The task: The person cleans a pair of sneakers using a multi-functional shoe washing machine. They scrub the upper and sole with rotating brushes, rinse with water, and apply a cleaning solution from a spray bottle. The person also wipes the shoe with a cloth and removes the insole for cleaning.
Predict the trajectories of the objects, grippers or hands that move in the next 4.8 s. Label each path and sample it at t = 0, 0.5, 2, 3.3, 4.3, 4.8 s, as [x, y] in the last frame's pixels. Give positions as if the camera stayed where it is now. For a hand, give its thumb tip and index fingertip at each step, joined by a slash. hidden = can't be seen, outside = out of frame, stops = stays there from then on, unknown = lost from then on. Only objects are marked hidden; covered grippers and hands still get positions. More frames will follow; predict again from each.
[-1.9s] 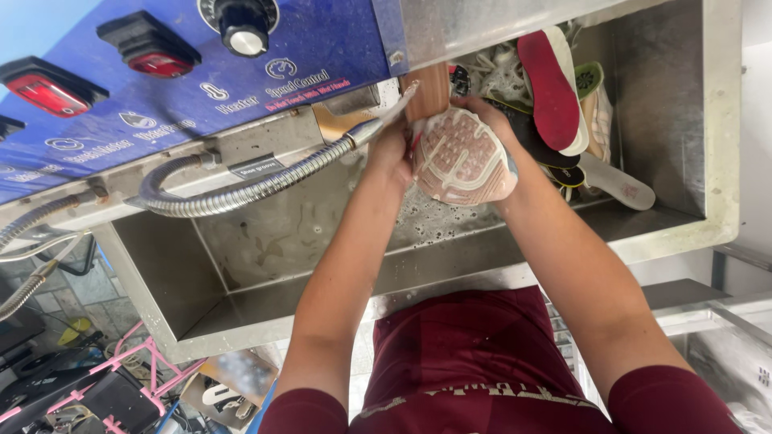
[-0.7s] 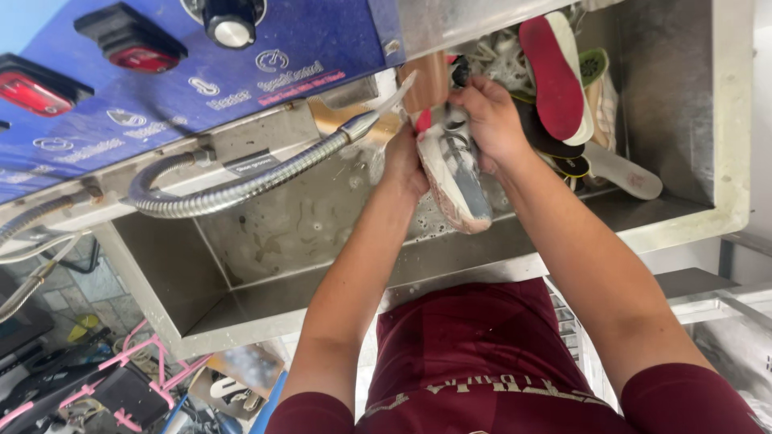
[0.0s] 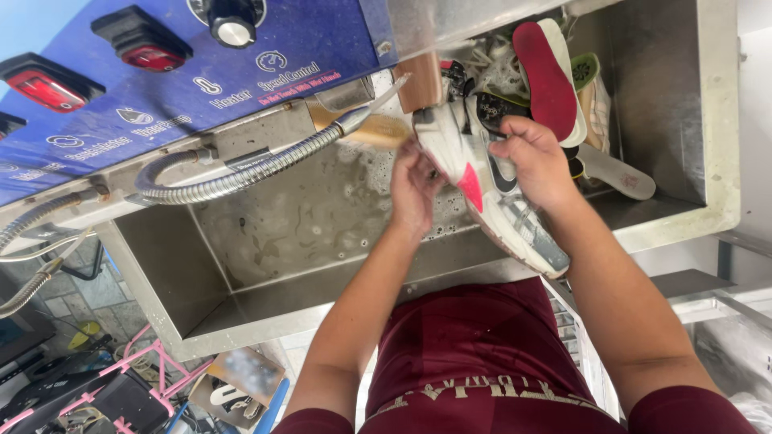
white and grey sneaker with pink accents: [489, 193] [499, 154] [488, 90] [507, 173] [499, 226] [486, 180]
left hand: [414, 151]/[422, 131] [416, 120]/[449, 132] [416, 114]/[449, 128] [444, 175]/[409, 149] [448, 174]/[438, 130] [482, 210]/[465, 184]
right hand: [496, 143]/[504, 145] [542, 168]/[532, 105] [471, 88]/[519, 50] [506, 214]/[524, 167] [534, 263]/[527, 252] [496, 227]/[489, 175]

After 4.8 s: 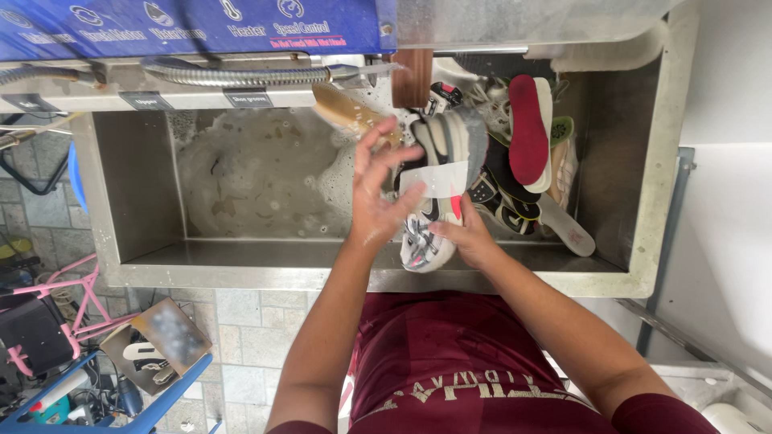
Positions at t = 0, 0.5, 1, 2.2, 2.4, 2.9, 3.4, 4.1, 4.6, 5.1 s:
white and grey sneaker with pink accents: [439, 187] [417, 170] [413, 147] [389, 165] [388, 162] [384, 152] [385, 148] [386, 147] [395, 172] [408, 163]
left hand: [423, 185]/[415, 153] [359, 170]/[333, 149] [394, 171]/[390, 154] [393, 125]/[394, 124] [390, 118]/[394, 113] [389, 79]/[404, 88] [380, 89]/[392, 92] [388, 84]/[402, 102] [400, 128]/[408, 130] [402, 181]/[404, 164]
right hand: [436, 227]/[443, 186] [391, 213]/[408, 175] [415, 177]/[450, 129] [422, 127]/[430, 109] [409, 135]/[427, 99] [420, 127]/[417, 116] [416, 111]/[408, 110] [416, 127]/[417, 100] [418, 169]/[446, 96] [414, 185]/[458, 110]

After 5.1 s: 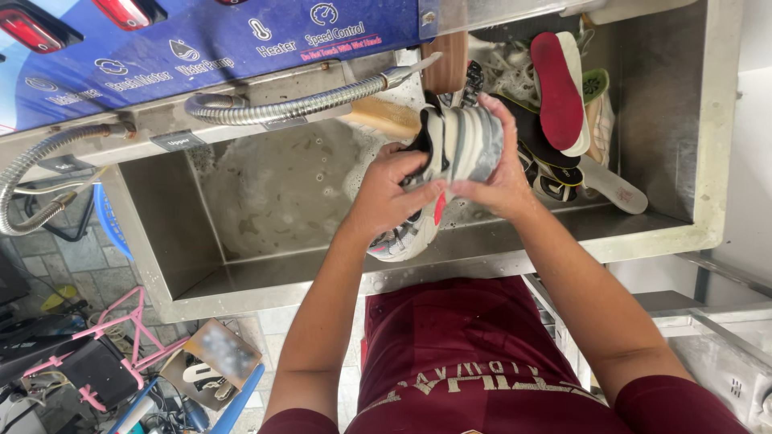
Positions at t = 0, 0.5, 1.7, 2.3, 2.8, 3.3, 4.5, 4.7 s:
white and grey sneaker with pink accents: [444, 166] [459, 164] [465, 156] [467, 149] [467, 149] [468, 155] [468, 142] [468, 147]
left hand: [441, 188]/[439, 169] [444, 208]/[436, 187] [463, 180]/[458, 166] [464, 134]/[463, 119] [460, 120]/[461, 112] [454, 114]/[449, 117] [432, 101]/[429, 91] [438, 112]/[445, 100]
right hand: [454, 188]/[489, 97] [486, 181]/[499, 98] [476, 182]/[497, 104] [486, 124]/[486, 88] [485, 105]/[484, 77] [487, 92]/[468, 99] [462, 66]/[448, 64] [485, 69]/[461, 84]

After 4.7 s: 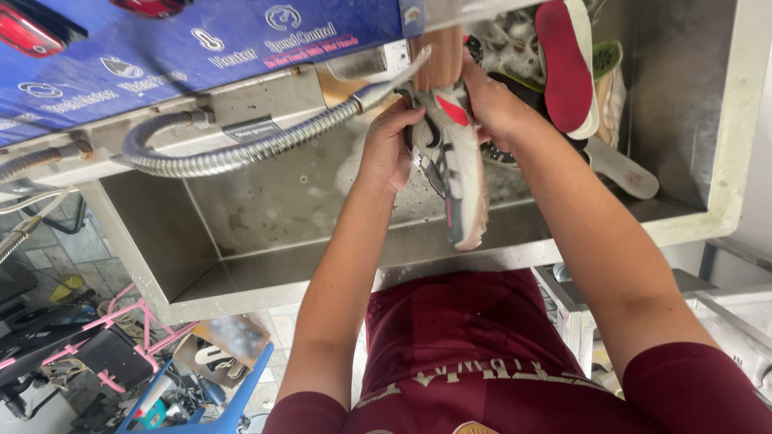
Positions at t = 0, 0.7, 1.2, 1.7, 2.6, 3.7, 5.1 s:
white and grey sneaker with pink accents: [454, 145] [480, 156] [458, 121] [452, 109] [424, 235] [282, 310] [259, 251]
left hand: [419, 109]/[426, 95] [439, 171]/[423, 143] [411, 152]/[413, 139] [392, 125]/[422, 131] [334, 294]/[352, 218] [217, 358]/[192, 315] [181, 253]/[172, 237]
right hand: [467, 62]/[444, 77] [503, 132]/[478, 116] [481, 92]/[472, 75] [484, 81]/[477, 77] [498, 220]/[509, 154] [375, 301]/[385, 240] [311, 234]/[315, 228]

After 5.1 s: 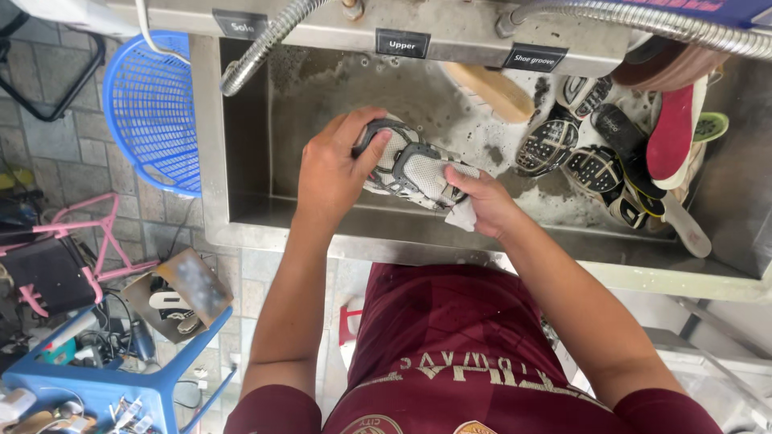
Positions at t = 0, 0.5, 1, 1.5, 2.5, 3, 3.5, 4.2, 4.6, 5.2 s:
white and grey sneaker with pink accents: [414, 169] [429, 151] [397, 123] [372, 110] [364, 147] [374, 135] [352, 96] [402, 139] [414, 163] [365, 112]
left hand: [388, 133]/[380, 113] [382, 85]/[381, 71] [342, 61]/[374, 51] [316, 15]/[342, 9] [299, 91]/[324, 85] [301, 101]/[307, 81] [304, 91]/[284, 70] [327, 95]/[344, 84] [331, 122]/[333, 94] [316, 97]/[312, 75]
right hand: [449, 174]/[437, 172] [496, 184]/[464, 149] [419, 146]/[411, 123] [378, 86]/[375, 75] [368, 209]/[381, 164] [379, 187]/[394, 143] [354, 103]/[385, 69] [419, 163]/[422, 131] [434, 202]/[434, 163] [399, 100]/[367, 96]

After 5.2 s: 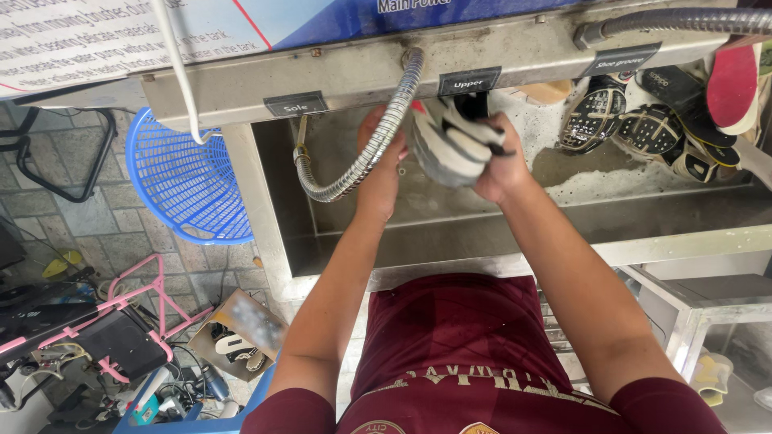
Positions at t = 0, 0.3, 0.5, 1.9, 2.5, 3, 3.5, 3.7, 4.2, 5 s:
white and grey sneaker with pink accents: [452, 139] [441, 126] [431, 123] [464, 126] [454, 128] [472, 162] [469, 163] [481, 161] [522, 160] outside
left hand: [401, 136]/[387, 112] [453, 166]/[399, 98] [460, 154]/[403, 102] [392, 86]/[403, 81] [384, 115]/[397, 111] [403, 177]/[421, 93] [435, 135]/[405, 96] [440, 147]/[404, 117] [534, 228]/[519, 202] [724, 182]/[758, 177]
right hand: [488, 119]/[448, 120] [477, 86]/[430, 101] [466, 84]/[422, 98] [445, 117]/[476, 105] [446, 135]/[482, 126] [539, 173]/[511, 144] [518, 196]/[523, 145] [525, 192]/[529, 144] [578, 210]/[541, 164] outside

